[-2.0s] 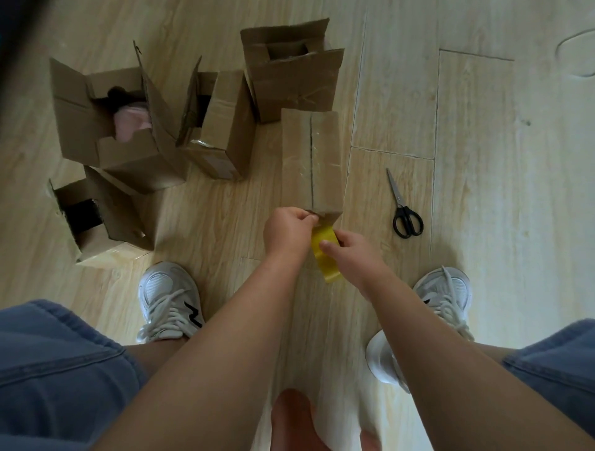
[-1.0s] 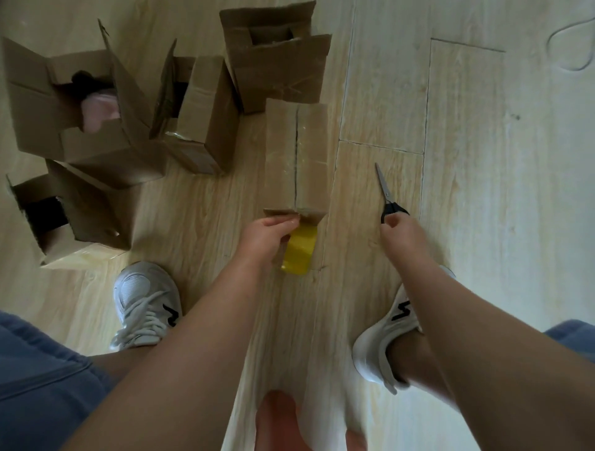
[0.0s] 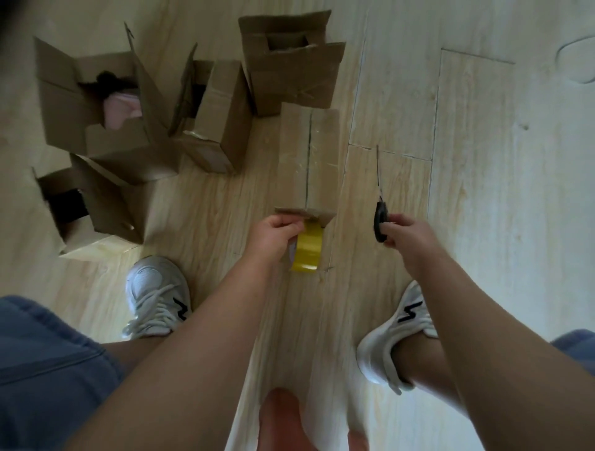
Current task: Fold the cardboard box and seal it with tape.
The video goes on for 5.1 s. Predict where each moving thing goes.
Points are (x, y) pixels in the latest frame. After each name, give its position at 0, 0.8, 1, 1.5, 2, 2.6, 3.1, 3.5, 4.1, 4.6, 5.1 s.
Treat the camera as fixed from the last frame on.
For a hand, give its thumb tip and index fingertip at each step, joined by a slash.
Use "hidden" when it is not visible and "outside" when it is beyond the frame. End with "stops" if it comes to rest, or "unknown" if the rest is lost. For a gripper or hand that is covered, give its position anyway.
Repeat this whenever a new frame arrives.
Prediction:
yellow tape roll: (307, 247) (301, 250) (300, 251) (302, 252) (281, 263) (290, 265) (301, 271) (306, 261) (289, 256) (283, 263) (283, 271)
black-handled scissors: (380, 204) (355, 260) (343, 255) (342, 249) (349, 271) (345, 321) stops
left hand: (303, 227)/(302, 221) (298, 228)/(297, 225) (300, 229)/(297, 226) (300, 236)/(299, 234) (275, 243)/(276, 243) (286, 236)/(283, 235) (297, 234)/(295, 236) (305, 235)/(295, 219) (294, 246)/(295, 240) (284, 241)/(287, 228) (283, 232)/(283, 238)
right hand: (376, 229)/(376, 224) (344, 266)/(372, 272) (333, 263)/(363, 268) (332, 258)/(362, 259) (348, 273)/(372, 284) (309, 235)/(310, 217) (289, 246)/(292, 232) (314, 228)/(312, 229) (312, 227)/(308, 228) (310, 235)/(307, 235) (316, 229)/(320, 209)

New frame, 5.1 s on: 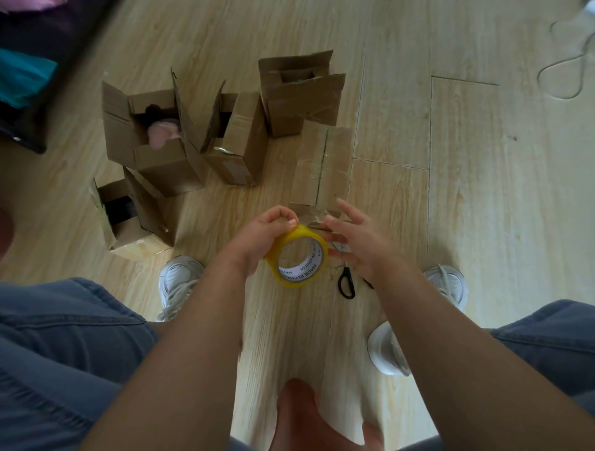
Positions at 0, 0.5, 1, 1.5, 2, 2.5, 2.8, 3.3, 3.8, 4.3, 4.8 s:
yellow tape roll: (297, 255) (305, 255) (316, 233) (299, 238) (283, 242) (296, 240) (291, 253) (289, 248) stops
left hand: (297, 222)/(297, 225) (309, 220)/(310, 224) (308, 221)/(310, 228) (296, 226)/(296, 227) (288, 224)/(281, 232) (295, 223)/(301, 212) (296, 223)/(305, 222) (297, 213)/(298, 215) (301, 208)/(301, 210) (303, 218)/(304, 218) (298, 213)/(299, 214)
right hand: (324, 219)/(328, 204) (313, 226)/(311, 227) (342, 210)/(339, 212) (337, 216)/(332, 217) (330, 221)/(324, 221) (359, 203)/(356, 203) (353, 202)/(349, 199) (332, 212)/(328, 230) (306, 238)/(313, 227) (306, 249)/(313, 238) (302, 240)/(310, 229)

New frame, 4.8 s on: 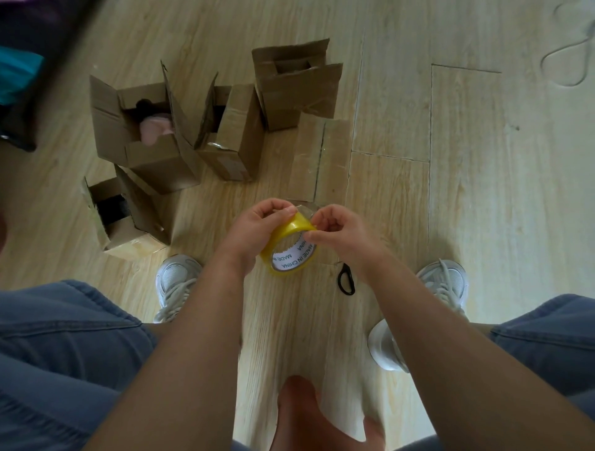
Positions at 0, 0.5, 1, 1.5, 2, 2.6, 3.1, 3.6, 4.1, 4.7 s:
yellow tape roll: (290, 244) (287, 252) (287, 247) (286, 255) (284, 251) (278, 244) (255, 225) (254, 221) (291, 249) (318, 209)
black-handled scissors: (346, 272) (346, 272) (346, 272) (346, 272) (344, 251) (348, 249) (336, 242) (331, 198) (315, 191) (338, 178)
left hand: (295, 210)/(297, 211) (295, 218)/(296, 219) (292, 215)/(293, 216) (294, 223)/(295, 224) (284, 224)/(286, 223) (276, 216)/(278, 216) (260, 190)/(261, 188) (267, 192)/(268, 190) (299, 218)/(305, 205) (297, 189)/(302, 210)
right hand: (300, 238)/(309, 226) (300, 246)/(310, 239) (299, 237)/(310, 231) (299, 246)/(311, 247) (351, 266)/(358, 268) (357, 270)/(371, 263) (359, 259)/(358, 259) (339, 210)/(349, 210) (319, 227)/(311, 219) (331, 209)/(331, 200)

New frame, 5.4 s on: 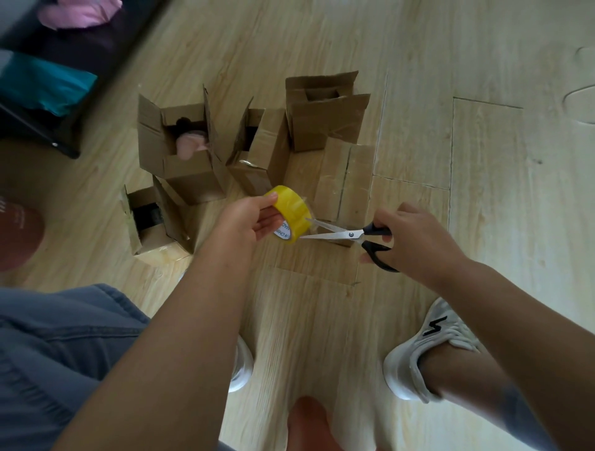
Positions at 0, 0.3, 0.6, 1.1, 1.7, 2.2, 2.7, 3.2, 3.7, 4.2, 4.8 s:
yellow tape roll: (290, 213) (301, 224) (307, 230) (333, 231) (315, 213) (309, 210) (311, 203) (310, 200) (319, 203) (306, 196) (304, 197)
black-handled scissors: (358, 235) (359, 233) (371, 207) (374, 209) (363, 220) (360, 231) (359, 225) (356, 222) (369, 211) (354, 221) (355, 222)
left hand: (279, 197)/(279, 206) (291, 203)/(289, 213) (299, 205)/(298, 216) (337, 203)/(336, 225) (309, 208)/(311, 201) (303, 204)/(306, 196) (303, 195)/(307, 190) (300, 192)/(305, 186) (309, 197)/(314, 190) (296, 189)/(304, 181) (294, 190)/(301, 182)
right hand: (359, 251)/(371, 228) (365, 250)/(378, 227) (349, 219)/(367, 217) (347, 225)/(344, 225) (348, 217)/(352, 253) (363, 225)/(357, 268) (366, 219)/(355, 260) (359, 213)/(355, 253) (376, 204)/(364, 241) (364, 215)/(358, 252) (364, 213)/(360, 251)

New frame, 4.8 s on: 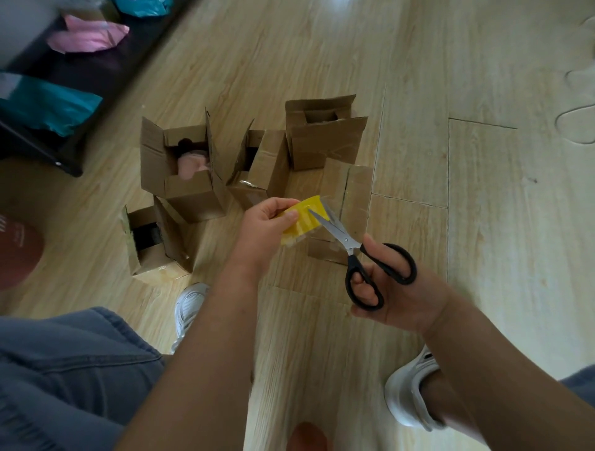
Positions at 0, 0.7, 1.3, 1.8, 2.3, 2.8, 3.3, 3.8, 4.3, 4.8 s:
yellow tape roll: (304, 219) (329, 235) (354, 234) (355, 237) (352, 239) (359, 236) (349, 242) (354, 247) (354, 230) (348, 226)
black-handled scissors: (354, 248) (360, 231) (402, 223) (397, 225) (406, 229) (398, 233) (398, 231) (417, 242) (397, 276) (382, 281)
left hand: (294, 213)/(300, 205) (322, 227)/(328, 221) (335, 240)/(342, 234) (340, 237)/(337, 245) (322, 235)/(332, 228) (334, 236)/(335, 245) (322, 238)/(325, 243) (335, 244)/(340, 223) (340, 234)/(343, 219) (341, 229)/(342, 214)
right hand: (363, 241)/(359, 276) (360, 218)/(353, 254) (363, 231)/(362, 228) (359, 237)/(363, 236) (366, 239)/(367, 237) (357, 240)/(361, 241) (357, 240)/(362, 241) (375, 237)/(377, 243) (378, 283)/(384, 295) (389, 295)/(389, 306)

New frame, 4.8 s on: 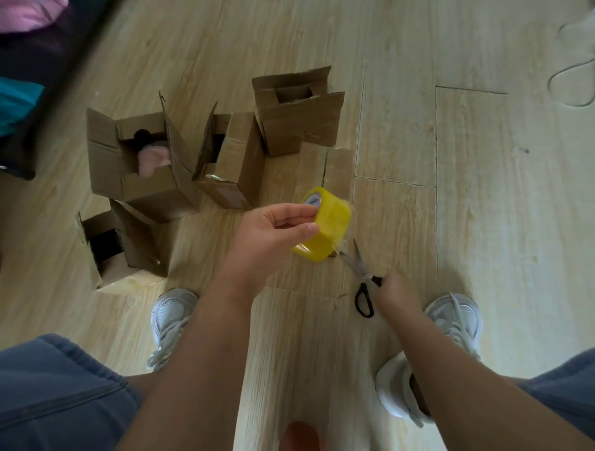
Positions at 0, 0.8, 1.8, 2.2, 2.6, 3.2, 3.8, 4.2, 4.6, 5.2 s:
yellow tape roll: (323, 224) (293, 234) (305, 253) (313, 252) (314, 251) (312, 252) (313, 261) (296, 273) (293, 279) (292, 303)
black-handled scissors: (365, 278) (364, 342) stops
left hand: (315, 228)/(315, 210) (288, 243)/(285, 226) (294, 257)/(302, 240) (302, 256)/(308, 240) (304, 256)/(309, 240) (311, 252)/(315, 236) (301, 255)/(308, 249) (300, 250)/(303, 250) (298, 246)/(303, 247) (311, 259)/(310, 265)
right hand: (376, 286)/(377, 298) (303, 256)/(327, 235) (387, 201)/(384, 186) (343, 220)/(359, 201) (363, 204)/(355, 208) (325, 232)/(324, 232) (360, 213)/(356, 213) (358, 212)/(353, 212) (363, 209)/(358, 212) (376, 204)/(368, 199)

